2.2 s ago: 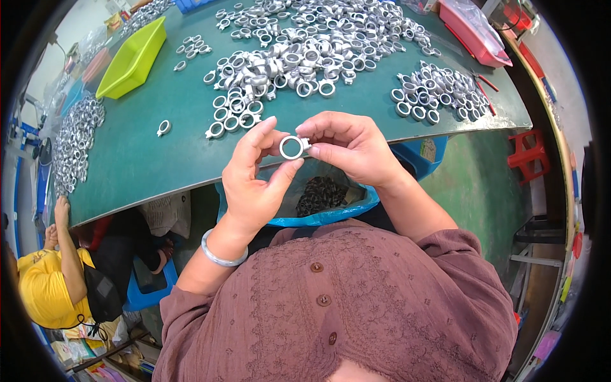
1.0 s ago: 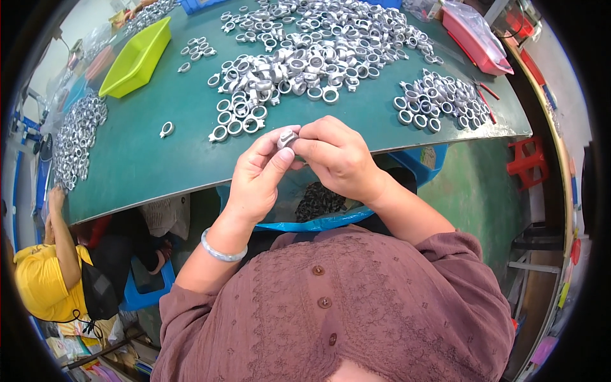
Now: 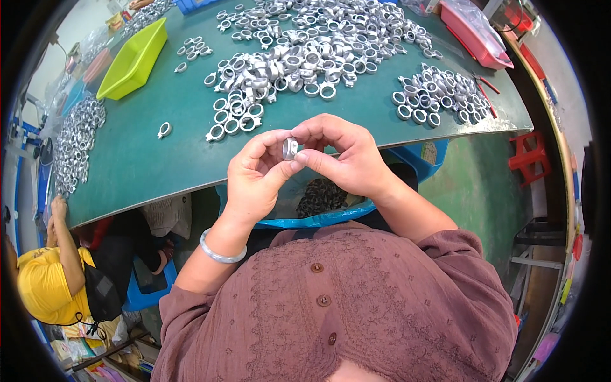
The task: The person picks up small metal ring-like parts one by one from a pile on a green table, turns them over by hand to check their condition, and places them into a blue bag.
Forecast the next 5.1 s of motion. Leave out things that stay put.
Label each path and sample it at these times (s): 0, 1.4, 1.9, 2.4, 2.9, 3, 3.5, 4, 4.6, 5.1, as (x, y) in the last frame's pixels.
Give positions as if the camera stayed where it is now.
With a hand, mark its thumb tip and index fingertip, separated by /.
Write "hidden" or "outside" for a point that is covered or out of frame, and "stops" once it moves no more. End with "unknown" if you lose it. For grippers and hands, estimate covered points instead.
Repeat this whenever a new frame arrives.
silver metal ring clamp: (289, 149) (289, 160) (284, 161) (269, 165) (270, 171) (270, 170) (271, 174) (268, 176) (263, 173) hidden
silver metal ring clamp: (327, 91) (327, 91) (324, 93) (291, 143) (290, 149) (291, 150) (295, 154) (290, 157) (279, 155) (278, 174)
silver metal ring clamp: hidden hidden hidden hidden hidden hidden hidden hidden (312, 64) (286, 137)
left hand: (299, 162)/(292, 133) (304, 172)/(287, 131) (275, 150)/(285, 143) (298, 156)/(292, 127) (297, 160)/(287, 132) (297, 161)/(286, 132) (304, 166)/(286, 128) (300, 171)/(279, 127) (292, 167)/(279, 140) (272, 136)/(287, 132)
right hand: (302, 154)/(296, 137) (312, 145)/(306, 136) (330, 102)/(327, 95) (305, 154)/(302, 139) (307, 152)/(298, 137) (307, 150)/(298, 138) (312, 154)/(304, 140) (316, 140)/(306, 123) (311, 76)/(312, 69) (297, 138)/(295, 126)

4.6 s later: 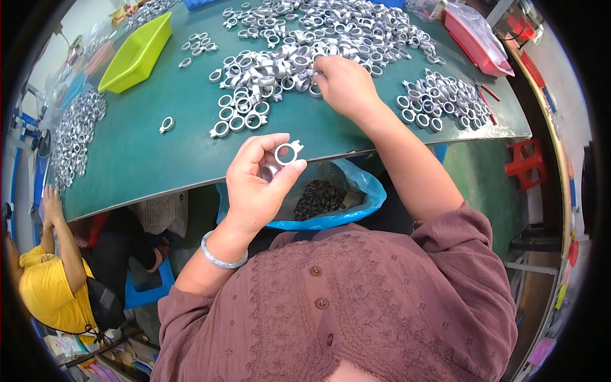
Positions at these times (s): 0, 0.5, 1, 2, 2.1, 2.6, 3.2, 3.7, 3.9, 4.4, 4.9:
silver metal ring clamp: (285, 154) (285, 172) (283, 178) (287, 183) (281, 161) (305, 199) hidden hidden hidden hidden hidden
silver metal ring clamp: (318, 65) (293, 135) (294, 145) (303, 150) (299, 152) (319, 197) hidden hidden hidden hidden hidden
silver metal ring clamp: hidden hidden hidden hidden hidden (303, 82) (291, 135) (296, 149) (293, 146) (299, 148) (297, 160)
left hand: (297, 167)/(285, 139) (279, 134)/(293, 131) (284, 145)/(291, 134) (294, 156)/(298, 140) (300, 163)/(300, 139) (315, 208)/(323, 187) (275, 134)/(295, 129) (277, 142)/(300, 132) (285, 149)/(291, 129) (274, 144)/(286, 125) (303, 176)/(291, 132)
right hand: (317, 77)/(318, 70) (305, 137)/(302, 125) (305, 152)/(301, 134) (317, 151)/(309, 138) (319, 151)/(309, 137) (316, 87)/(310, 71) (303, 139)/(298, 121) (308, 154)/(302, 127) (309, 159)/(307, 137) (314, 152)/(310, 141) (319, 154)/(315, 149)

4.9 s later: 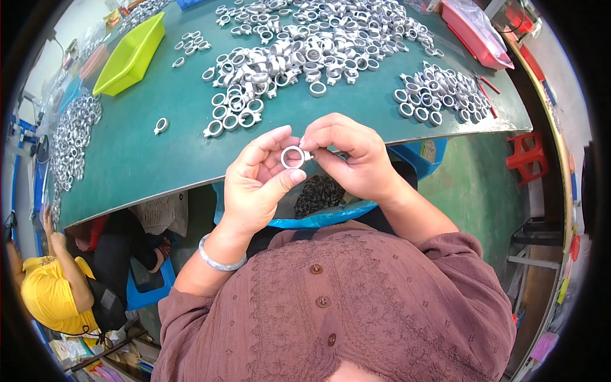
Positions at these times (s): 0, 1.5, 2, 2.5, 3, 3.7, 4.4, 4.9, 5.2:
silver metal ring clamp: (292, 158) (264, 171) (266, 174) (267, 177) (266, 177) (267, 184) hidden hidden hidden
silver metal ring clamp: (318, 89) (290, 150) (291, 156) (294, 155) (295, 157) (273, 173) stops
silver metal ring clamp: hidden hidden hidden hidden hidden (312, 66) (296, 145) (302, 153) (300, 153)
left hand: (299, 174)/(285, 129) (296, 164)/(288, 135) (300, 165)/(286, 138) (302, 169)/(293, 140) (301, 173)/(283, 130) (260, 144)/(283, 150) (285, 157)/(292, 148) (295, 169)/(295, 160) (294, 169)/(290, 152)
right hand: (315, 151)/(310, 146) (305, 162)/(302, 142) (308, 158)/(301, 148) (312, 159)/(305, 147) (315, 162)/(305, 142) (316, 79)/(315, 74) (308, 152)/(307, 136) (309, 164)/(306, 144) (315, 161)/(307, 140)

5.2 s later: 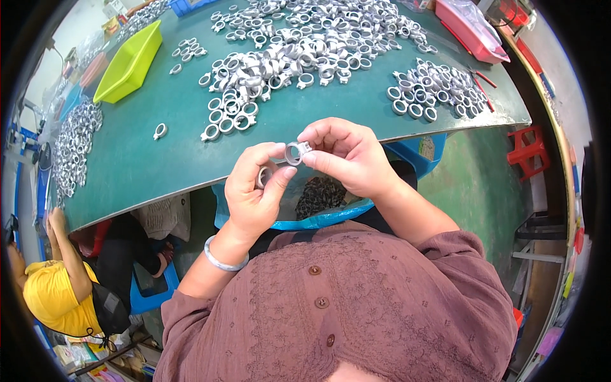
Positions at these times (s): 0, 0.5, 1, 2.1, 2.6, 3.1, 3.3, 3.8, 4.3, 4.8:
silver metal ring clamp: (305, 79) (305, 79) (305, 79) (287, 129) (287, 150) (290, 156) stops
left hand: (289, 170)/(285, 153) (295, 171)/(292, 154) (297, 173)/(281, 143) (286, 162)/(270, 130) (287, 161)/(285, 132) (298, 171)/(290, 138) (279, 157)/(286, 138) (275, 153)/(295, 155) (284, 158)/(295, 163) (296, 169)/(280, 139)
right hand: (308, 161)/(300, 141) (313, 156)/(303, 142) (311, 165)/(299, 144) (295, 136)/(288, 133) (300, 155)/(292, 153) (304, 148)/(297, 146) (306, 147)/(300, 146) (306, 146)/(297, 144) (303, 145)/(293, 144) (310, 147)/(299, 139)

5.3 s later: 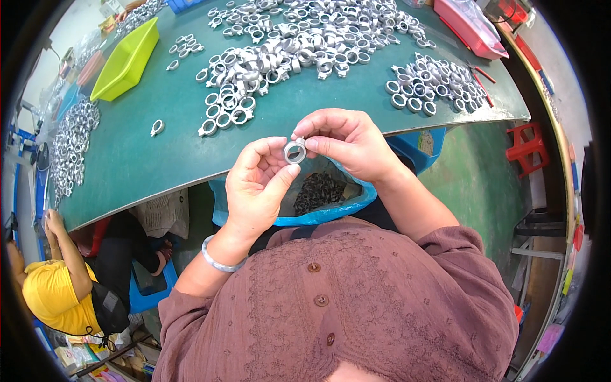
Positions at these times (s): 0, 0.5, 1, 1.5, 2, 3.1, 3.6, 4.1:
silver metal ring clamp: (295, 152) (300, 173) hidden hidden hidden hidden hidden hidden
silver metal ring clamp: hidden hidden (307, 79) (282, 160) (283, 164) (292, 151) (289, 157) (303, 191)
left hand: (297, 170)/(285, 139) (297, 186)/(294, 164) (295, 173)/(295, 152) (282, 154)/(285, 140) (283, 159)/(292, 152) (289, 157)/(285, 142) (295, 170)/(272, 131) (300, 191)/(298, 172)
right hand: (309, 141)/(299, 133) (315, 112)/(308, 100) (323, 82)/(315, 71) (301, 157)/(291, 132) (295, 173)/(282, 154) (306, 151)/(296, 138) (307, 155)/(295, 135) (325, 82)/(324, 74)

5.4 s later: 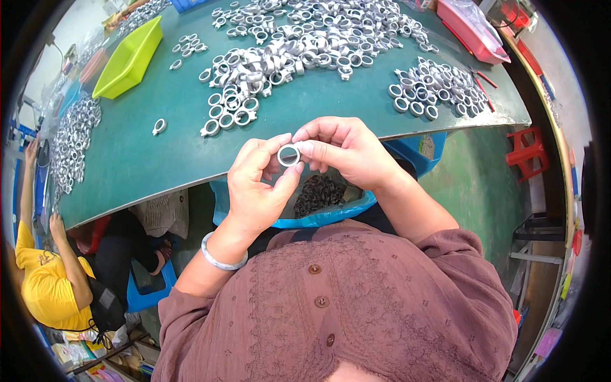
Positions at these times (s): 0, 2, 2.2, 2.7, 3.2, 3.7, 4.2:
silver metal ring clamp: hidden hidden hidden hidden (302, 69) (278, 106) (276, 143)
left hand: (297, 167)/(290, 136) (302, 176)/(277, 130) (301, 177)/(274, 129) (291, 174)/(275, 133) (299, 199)/(299, 177) (273, 151)/(270, 124) (281, 158)/(274, 126)
right hand: (302, 147)/(294, 144) (302, 153)/(291, 139) (299, 152)/(291, 144) (302, 148)/(290, 141) (304, 72)/(308, 65) (289, 121)/(287, 114) (292, 152)/(289, 135)

